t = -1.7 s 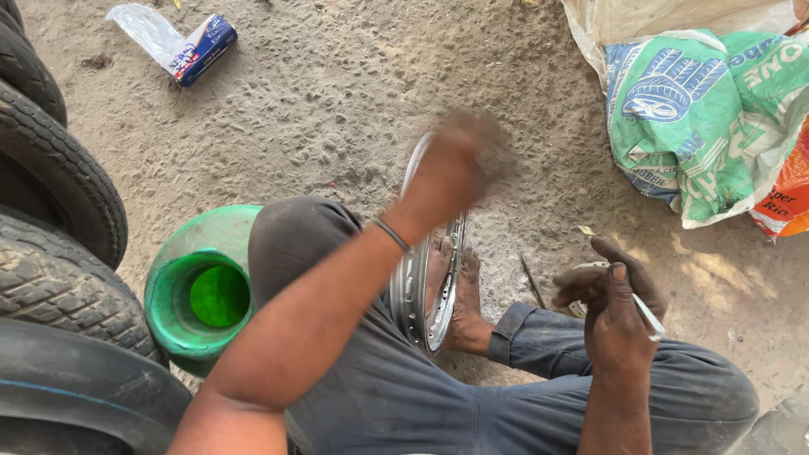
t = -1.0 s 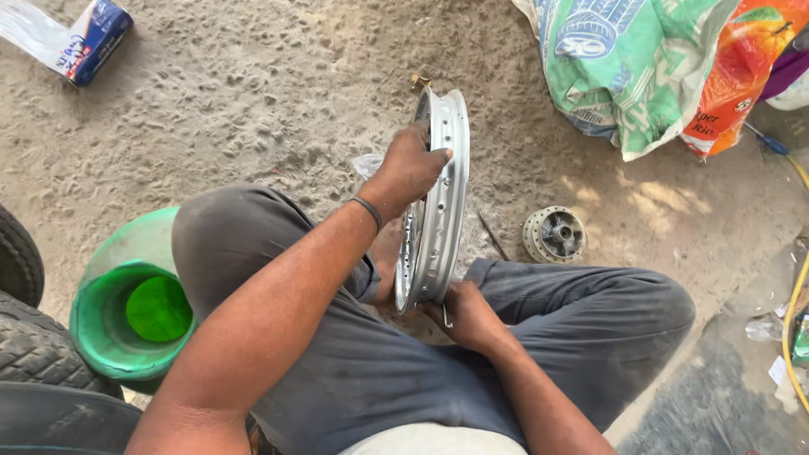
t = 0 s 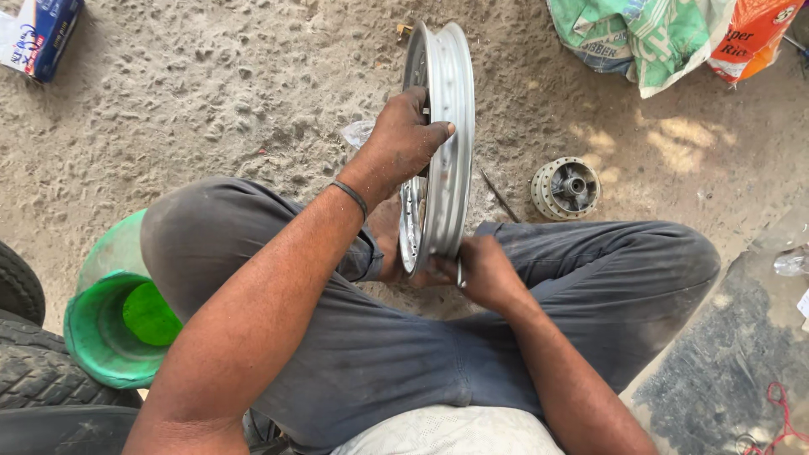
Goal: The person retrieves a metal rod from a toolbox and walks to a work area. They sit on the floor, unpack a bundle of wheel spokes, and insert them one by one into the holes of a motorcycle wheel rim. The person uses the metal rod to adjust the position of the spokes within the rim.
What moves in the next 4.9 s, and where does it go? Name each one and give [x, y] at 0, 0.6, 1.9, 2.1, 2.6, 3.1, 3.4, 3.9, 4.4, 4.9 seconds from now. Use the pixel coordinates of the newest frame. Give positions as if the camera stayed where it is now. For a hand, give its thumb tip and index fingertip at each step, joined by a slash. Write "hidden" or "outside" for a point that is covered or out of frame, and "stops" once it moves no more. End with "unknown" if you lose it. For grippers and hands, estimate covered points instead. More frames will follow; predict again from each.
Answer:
chrome motorcycle wheel rim: [437, 154] [432, 144] [425, 146] [428, 146] [428, 148] [429, 155] [435, 157] [432, 152] [439, 154] [450, 207]
silver wheel spoke with bent end: [460, 272] [558, 212] [513, 207] [506, 193] [522, 161] [587, 126] hidden hidden hidden hidden
dark metal rod with looped end: [501, 198] [501, 198] [501, 198] [501, 198] [501, 198] [501, 198] hidden hidden hidden [639, 150]
left hand: [451, 127]/[450, 106] [445, 118]/[439, 97] [445, 119]/[447, 125] [447, 119]/[445, 124] [448, 134]/[439, 139] [450, 160]/[447, 151] [452, 177]/[450, 163] [457, 178]/[455, 164] [464, 173]/[464, 162] [474, 193]/[471, 182]
right hand: [436, 263]/[442, 262] [498, 195]/[503, 191] [515, 192]/[471, 199] [457, 167]/[455, 183] [482, 172]/[483, 169] [524, 137]/[524, 141] [480, 162]/[480, 164] [491, 201]/[501, 199] [571, 79]/[563, 83] [692, 146]/[635, 124]

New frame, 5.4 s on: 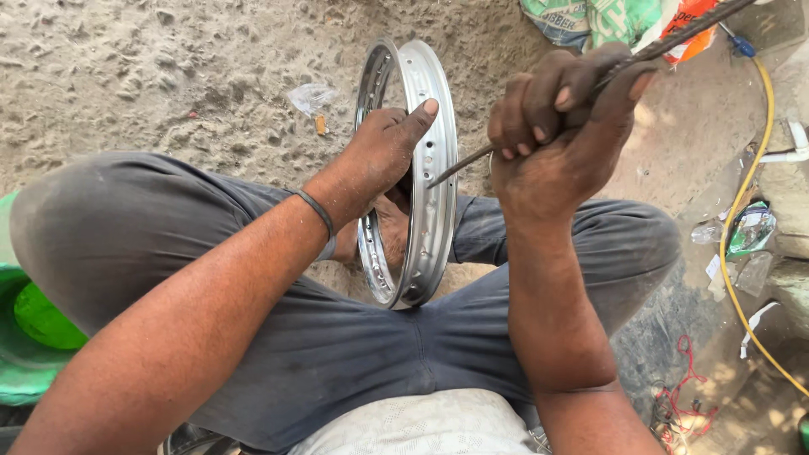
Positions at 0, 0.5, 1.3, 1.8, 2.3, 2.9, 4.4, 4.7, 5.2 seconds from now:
chrome motorcycle wheel rim: [406, 174] [407, 171] [418, 189] [425, 205] [421, 193] [436, 195] [439, 195] [446, 192] [442, 189]
dark metal rod with looped end: [594, 83] [540, 91] [639, 204] [625, 172] [639, 221] [648, 113] [642, 100] [667, 262] [632, 267]
left hand: [432, 110]/[426, 153] [434, 116]/[433, 154] [486, 127]/[470, 127] [492, 153]/[474, 149] [481, 129]/[464, 130] [526, 127]/[499, 131] [542, 137]/[534, 132] [546, 140]/[548, 126] [546, 122]/[545, 110]
right hand: [673, 83]/[578, 113] [625, 53]/[547, 93] outside/[728, 228] [762, 102]/[701, 162] [750, 136]/[670, 176] [778, 24]/[698, 87] [764, 43]/[689, 84] outside/[736, 269] outside/[727, 276]

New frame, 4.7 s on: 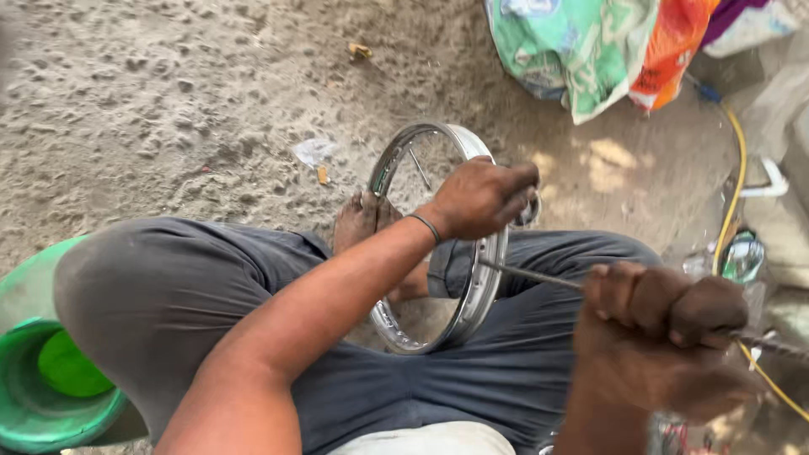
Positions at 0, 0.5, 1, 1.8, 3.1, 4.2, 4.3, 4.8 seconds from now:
chrome motorcycle wheel rim: [437, 238] [433, 235] [421, 231] [423, 224] [434, 237] [401, 221] [403, 216] [404, 223]
dark metal rod with looped end: [632, 303] [598, 309] [609, 315] [633, 217] [591, 192] [605, 119] [501, 161] [515, 167]
left hand: [524, 191]/[526, 179] [523, 176]/[522, 165] [517, 151]/[505, 155] [512, 139]/[509, 136] [524, 154]/[514, 155] [444, 145]/[444, 139] stops
right hand: [772, 302]/[690, 309] [774, 338]/[674, 318] [770, 416]/[672, 382] [758, 186]/[696, 216] [717, 180]/[654, 212] [684, 42]/[660, 78] [521, 93]/[518, 112] [407, 168]/[412, 175]

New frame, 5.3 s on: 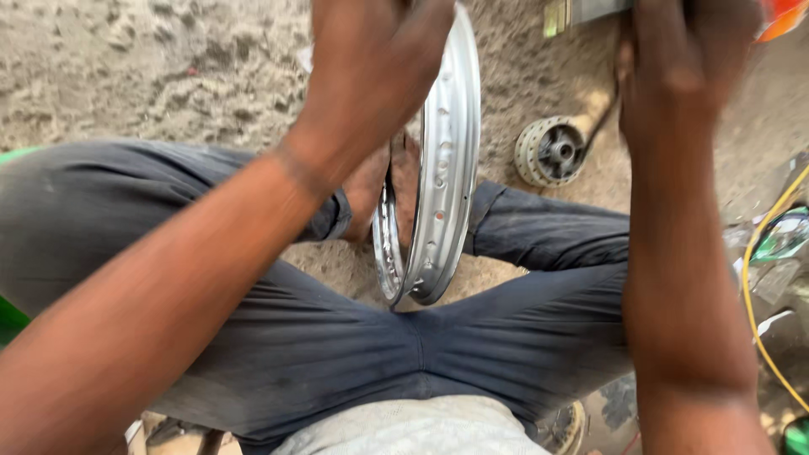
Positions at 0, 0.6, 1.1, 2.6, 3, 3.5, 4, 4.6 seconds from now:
chrome motorcycle wheel rim: [424, 160] [412, 160] [419, 156] [430, 155] [427, 157] [428, 176] stops
silver wheel spoke with bent end: [594, 10] [527, 137] [529, 132] hidden [429, 91] stops
dark metal rod with looped end: [609, 114] [526, 132] [510, 118] [713, 198] [637, 131] outside [742, 16] outside
right hand: outside [469, 147]/[478, 155] [481, 143]/[491, 145] outside outside/[722, 145] outside/[651, 57] outside outside

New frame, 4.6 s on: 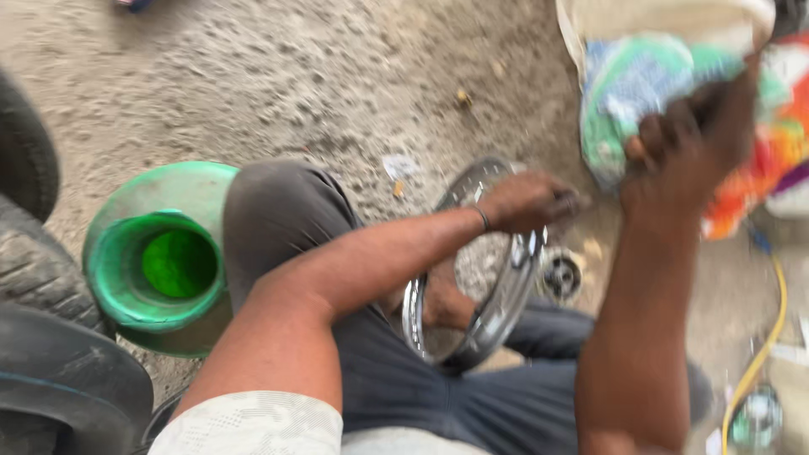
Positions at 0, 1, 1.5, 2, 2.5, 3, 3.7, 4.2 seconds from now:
chrome motorcycle wheel rim: [475, 264] [472, 268] [478, 269] [479, 264] [481, 275] [542, 296] [493, 281] [491, 285]
dark metal rod with looped end: [664, 152] [629, 149] [620, 162] [610, 237] [651, 259] [760, 282] [727, 248] hidden
green plastic water pot: [171, 259] [171, 259] [171, 259] [191, 253] [190, 178] [183, 162] [173, 141] [173, 141]
left hand: [588, 203]/[565, 213] [583, 213]/[578, 213] [586, 219]/[586, 214] [156, 179]/[140, 198] [207, 68]/[197, 84] unknown
right hand: [760, 95]/[704, 124] [680, 123]/[667, 166] [680, 118]/[672, 164] [691, 202]/[679, 236] [746, 235]/[718, 271] [757, 309]/[689, 288] [785, 275]/[719, 305] [738, 329]/[693, 344]

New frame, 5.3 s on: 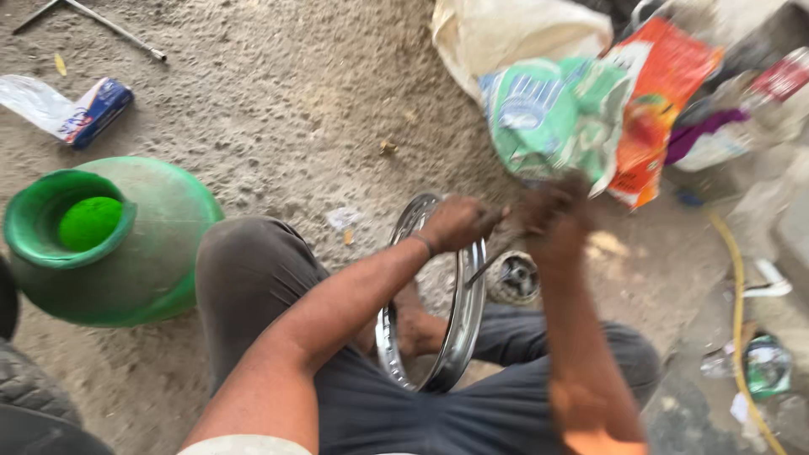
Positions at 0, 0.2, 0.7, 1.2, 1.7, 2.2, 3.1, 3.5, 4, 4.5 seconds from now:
chrome motorcycle wheel rim: [431, 293] [437, 294] [437, 301] [428, 311] [425, 278] [421, 260] stops
silver wheel spoke with bent end: hidden hidden hidden hidden hidden hidden [470, 174] [471, 219] [446, 225] [494, 212]
dark metal rod with looped end: [537, 227] [518, 218] [483, 200] [442, 198] [513, 194] [509, 199] [486, 224] [464, 246] [440, 242] [511, 211]
left hand: [508, 216]/[484, 236] [517, 220]/[492, 241] [516, 222]/[504, 210] [478, 230]/[471, 228] [459, 206]/[457, 206] [447, 193]/[447, 197] [446, 178]/[438, 173] [425, 197]/[413, 201] [435, 233]/[439, 250] [441, 267]/[436, 282]
right hand: [567, 206]/[558, 232] [531, 258]/[519, 260] [504, 215]/[502, 208] [441, 237]/[458, 211] [503, 192]/[487, 210] [492, 145]/[486, 155] [467, 179]/[468, 181] [452, 246]/[454, 239] [443, 253]/[449, 248] [483, 225]/[490, 213]

